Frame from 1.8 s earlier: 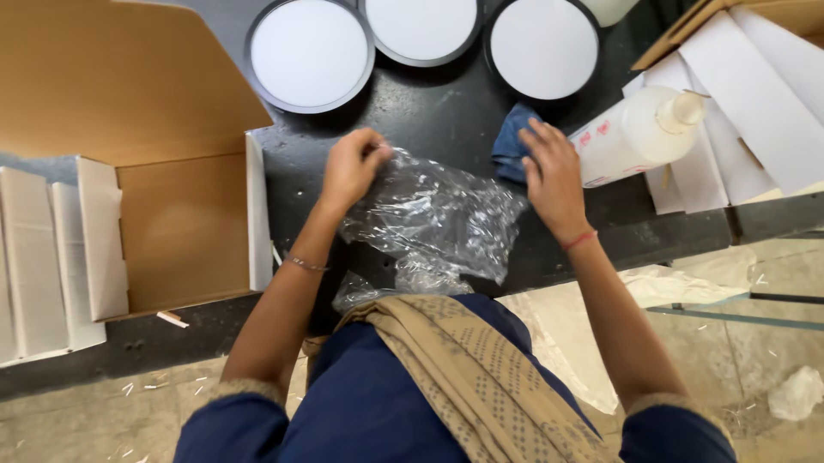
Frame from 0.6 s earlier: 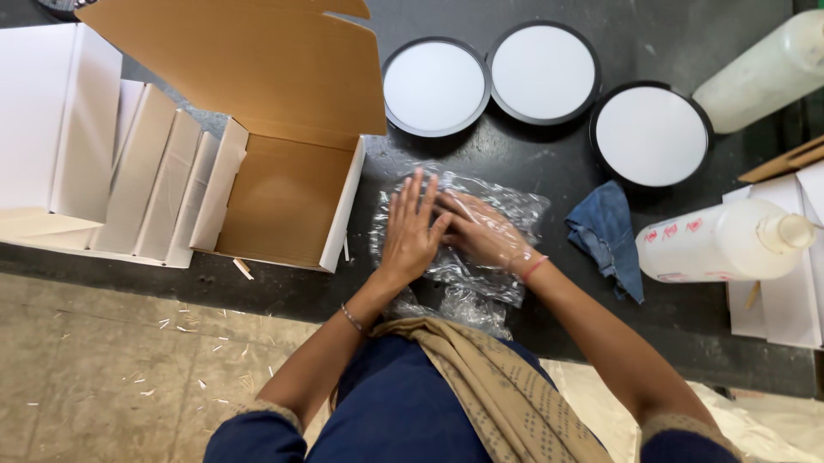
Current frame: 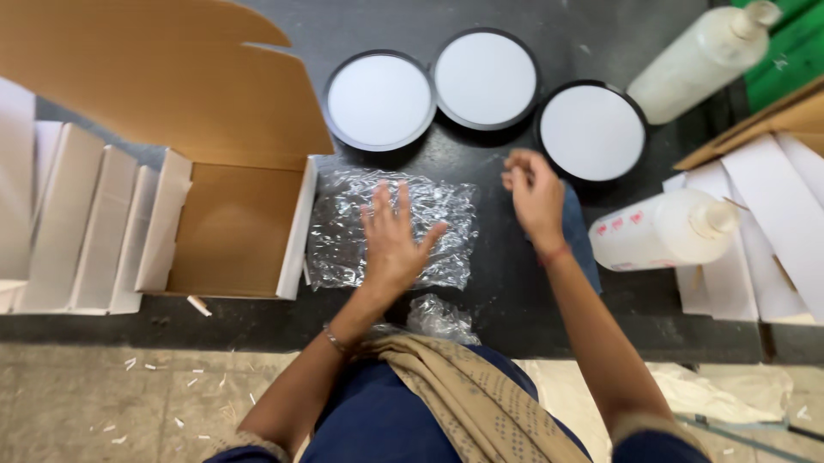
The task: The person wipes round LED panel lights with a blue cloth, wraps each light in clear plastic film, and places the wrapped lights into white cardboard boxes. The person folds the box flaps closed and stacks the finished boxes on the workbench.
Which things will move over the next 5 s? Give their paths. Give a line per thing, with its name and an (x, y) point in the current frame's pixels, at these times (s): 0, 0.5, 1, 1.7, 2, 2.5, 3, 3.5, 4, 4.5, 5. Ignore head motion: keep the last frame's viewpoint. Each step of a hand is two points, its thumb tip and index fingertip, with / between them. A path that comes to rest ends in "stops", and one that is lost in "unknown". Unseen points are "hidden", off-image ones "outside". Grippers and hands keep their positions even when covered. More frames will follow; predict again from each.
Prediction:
round LED panel light: (485, 80) (486, 75) (552, 170) (494, 288) (491, 272) (487, 237) (478, 186) (458, 210) (452, 218) (449, 209) (421, 263)
clear plastic bag: (391, 229) (386, 230) (390, 236) (418, 206) (481, 202) (482, 190) (484, 195) (465, 219) (467, 243) (490, 193) (454, 229)
left hand: (445, 225)/(399, 179) (456, 227)/(468, 200) (431, 222)/(451, 201) (492, 250)/(528, 225) (490, 284)/(534, 267) (438, 275)/(432, 266) (445, 294)/(446, 277) (479, 268)/(486, 260) (501, 240)/(503, 218) (474, 142)/(454, 148) (445, 211)/(440, 202)
right hand: (516, 166)/(512, 157) (507, 94)/(508, 105) (582, 218)/(578, 198) (520, 313)/(516, 290) (525, 307)/(523, 293) (514, 277)/(513, 273) (497, 226)/(501, 219) (492, 250)/(488, 247) (508, 293)/(501, 284) (472, 275)/(500, 228) (470, 230)/(471, 201)

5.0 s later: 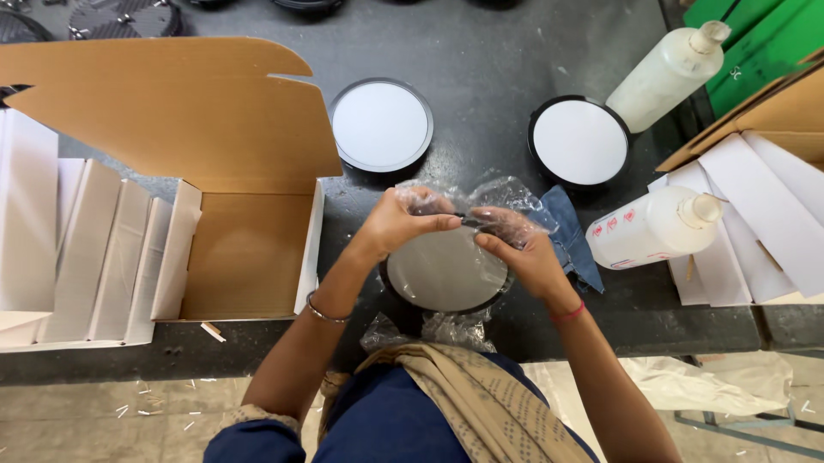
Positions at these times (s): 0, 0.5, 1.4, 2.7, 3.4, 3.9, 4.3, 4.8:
round LED panel light: (445, 264) (451, 272) (462, 288) (459, 294) (457, 291) (451, 287) (464, 253) (271, 243)
clear plastic bag: (463, 238) (460, 246) (473, 269) (463, 284) (463, 286) (455, 279) (462, 246) (261, 247)
white cardboard box with brown interior: (245, 247) (245, 247) (245, 247) (245, 247) (245, 247) (245, 247) (245, 247) (280, 239)
left hand: (455, 221)/(449, 213) (453, 211)/(451, 208) (466, 240)/(461, 212) (442, 262)/(466, 246) (466, 249)/(482, 242) (474, 269)/(469, 245) (390, 248)/(349, 194) (383, 329)/(359, 289)
right hand: (480, 238)/(477, 211) (492, 230)/(474, 217) (475, 248)/(465, 221) (476, 249)/(468, 235) (481, 251)/(473, 237) (492, 253)/(467, 236) (479, 225)/(467, 190) (300, 274)/(275, 272)

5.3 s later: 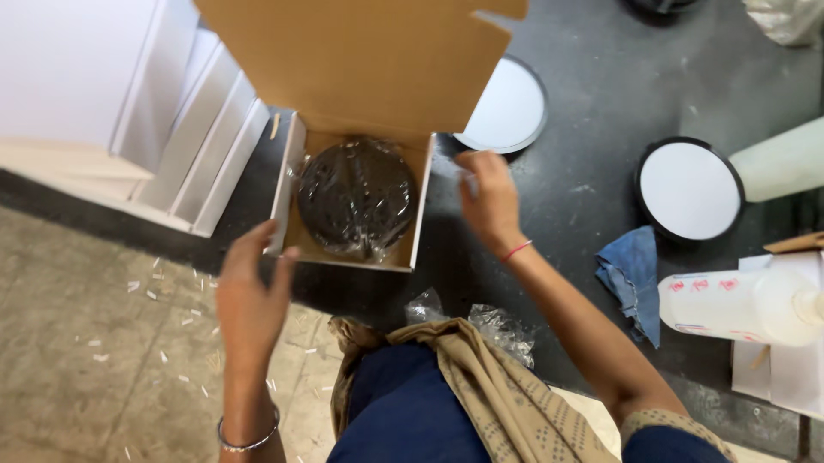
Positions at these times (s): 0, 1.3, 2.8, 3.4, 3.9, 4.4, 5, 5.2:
clear plastic bag: (496, 334) (535, 346) (518, 242) (535, 258) (570, 301) (581, 311) (526, 283) (523, 282)
left hand: (296, 247)/(279, 225) (444, 355)/(454, 354) (531, 233)/(506, 217) (567, 305)/(581, 291) (505, 245)/(488, 220) (501, 262)/(495, 252) (421, 241)/(416, 238) (460, 225)/(479, 211)
right hand: (464, 177)/(463, 163) (562, 342)/(566, 345) (556, 279)/(563, 281) (551, 304)/(545, 271) (490, 279)/(531, 219) (500, 289)/(530, 232) (507, 319)/(557, 251) (497, 320)/(533, 244)

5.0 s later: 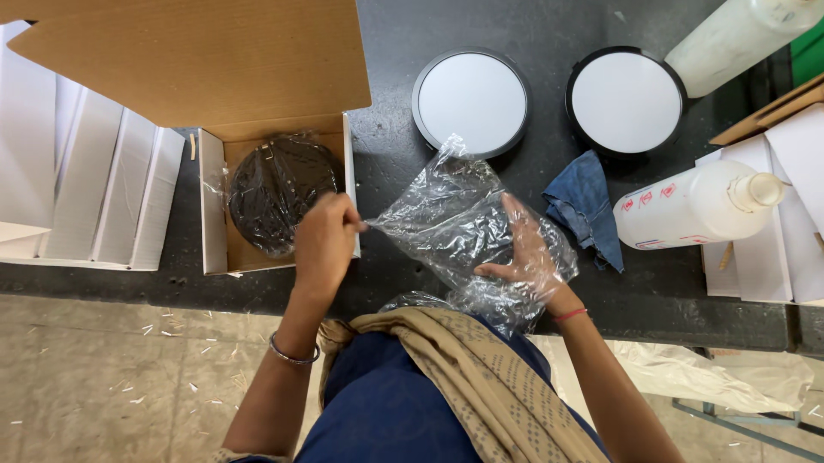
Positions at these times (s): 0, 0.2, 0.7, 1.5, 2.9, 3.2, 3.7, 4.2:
round LED panel light: (471, 103) (471, 103) (471, 103) (478, 103) (602, 216) (568, 231) (530, 239) (515, 218)
clear plastic bag: (474, 234) (476, 235) (466, 230) (445, 221) (430, 144) (426, 153) (441, 165) (478, 159)
left hand: (358, 219)/(351, 217) (388, 194)/(404, 174) (457, 231)/(437, 186) (513, 269)/(523, 209) (472, 143)/(517, 142) (471, 172)/(508, 147) (522, 211)/(555, 177) (550, 231)/(573, 194)
right hand: (475, 274)/(507, 195) (465, 278)/(479, 194) (555, 249)/(552, 239) (497, 45)/(518, 48) (632, 250)/(684, 223) (612, 256)/(624, 237) (568, 259)/(569, 239) (564, 238)/(554, 223)

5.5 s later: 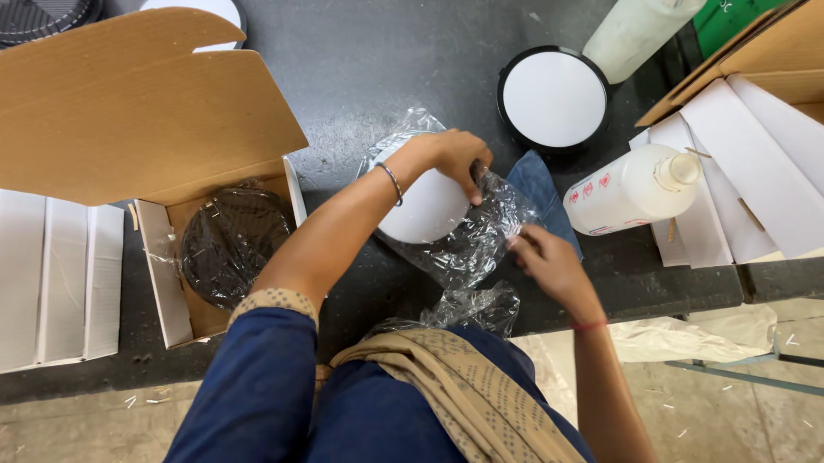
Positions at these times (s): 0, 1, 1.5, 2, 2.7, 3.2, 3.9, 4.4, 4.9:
round LED panel light: (422, 193) (412, 257) (407, 270) (414, 278) (414, 293) (428, 296) (427, 296) (422, 295) (429, 298)
clear plastic bag: (451, 212) (422, 225) (419, 232) (423, 249) (424, 268) (448, 280) (440, 282) (433, 289) (440, 294)
left hand: (471, 204)/(473, 176) (377, 165)/(385, 161) (402, 231)/(408, 213) (416, 249)/(417, 228) (416, 254)/(418, 241) (445, 257)/(440, 234) (438, 252)/(420, 257) (435, 246)/(425, 238) (435, 277)/(438, 250)
right hand: (514, 243)/(511, 236) (445, 238)/(440, 211) (470, 228)/(440, 212) (451, 236)/(434, 222) (442, 246)/(439, 240) (442, 251)/(432, 238) (442, 242)/(452, 240) (442, 244)/(444, 241) (455, 250)/(441, 240)

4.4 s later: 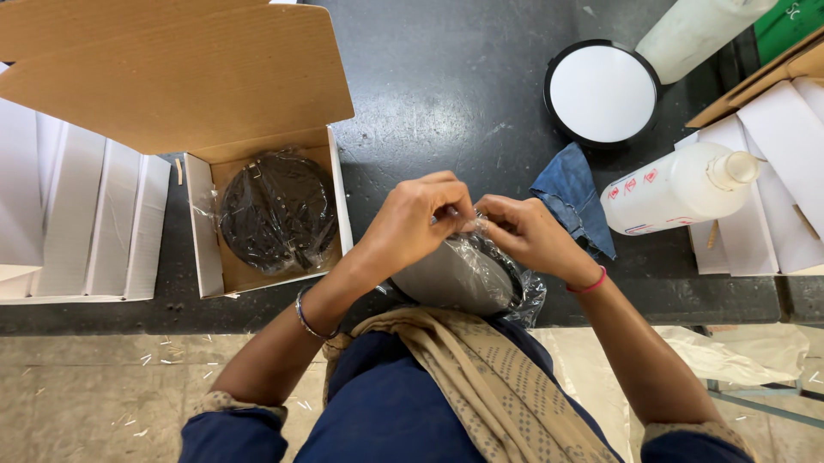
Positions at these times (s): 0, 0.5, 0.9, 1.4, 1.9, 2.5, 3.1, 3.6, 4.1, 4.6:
round LED panel light: (277, 212) (277, 212) (277, 212) (277, 212) (277, 212) (277, 212) (270, 206) (314, 172) (322, 175) (322, 175)
round LED panel light: (456, 270) (465, 271) (480, 191) (459, 82) (433, 87) (433, 87) (433, 87) (441, 83) (460, 43) (459, 43)
clear plastic bag: (274, 212) (274, 212) (274, 212) (274, 212) (274, 212) (274, 212) (269, 206) (314, 172) (324, 177) (324, 177)
clear plastic bag: (466, 266) (476, 269) (484, 185) (459, 77) (431, 81) (431, 81) (431, 81) (440, 81) (451, 42) (446, 43)
white cardboard box with brown interior: (266, 210) (266, 210) (266, 210) (266, 210) (266, 210) (266, 210) (256, 202) (306, 166) (316, 167) (315, 170)
left hand: (473, 224)/(464, 215) (471, 253)/(477, 227) (397, 226)/(372, 173) (428, 186)/(422, 158) (567, 182)/(560, 159) (610, 291)/(594, 264) (340, 273)/(333, 253) (389, 226)/(389, 195) (224, 130)/(144, 123) (201, 54)/(177, 41)
right hand: (478, 225)/(478, 223) (491, 230)/(478, 220) (518, 140)/(510, 140) (520, 109)/(512, 109) (496, 159)/(487, 150) (484, 244)/(474, 228) (484, 236)/(475, 227) (430, 131)/(422, 108) (425, 57)/(435, 14) (375, 16)/outside

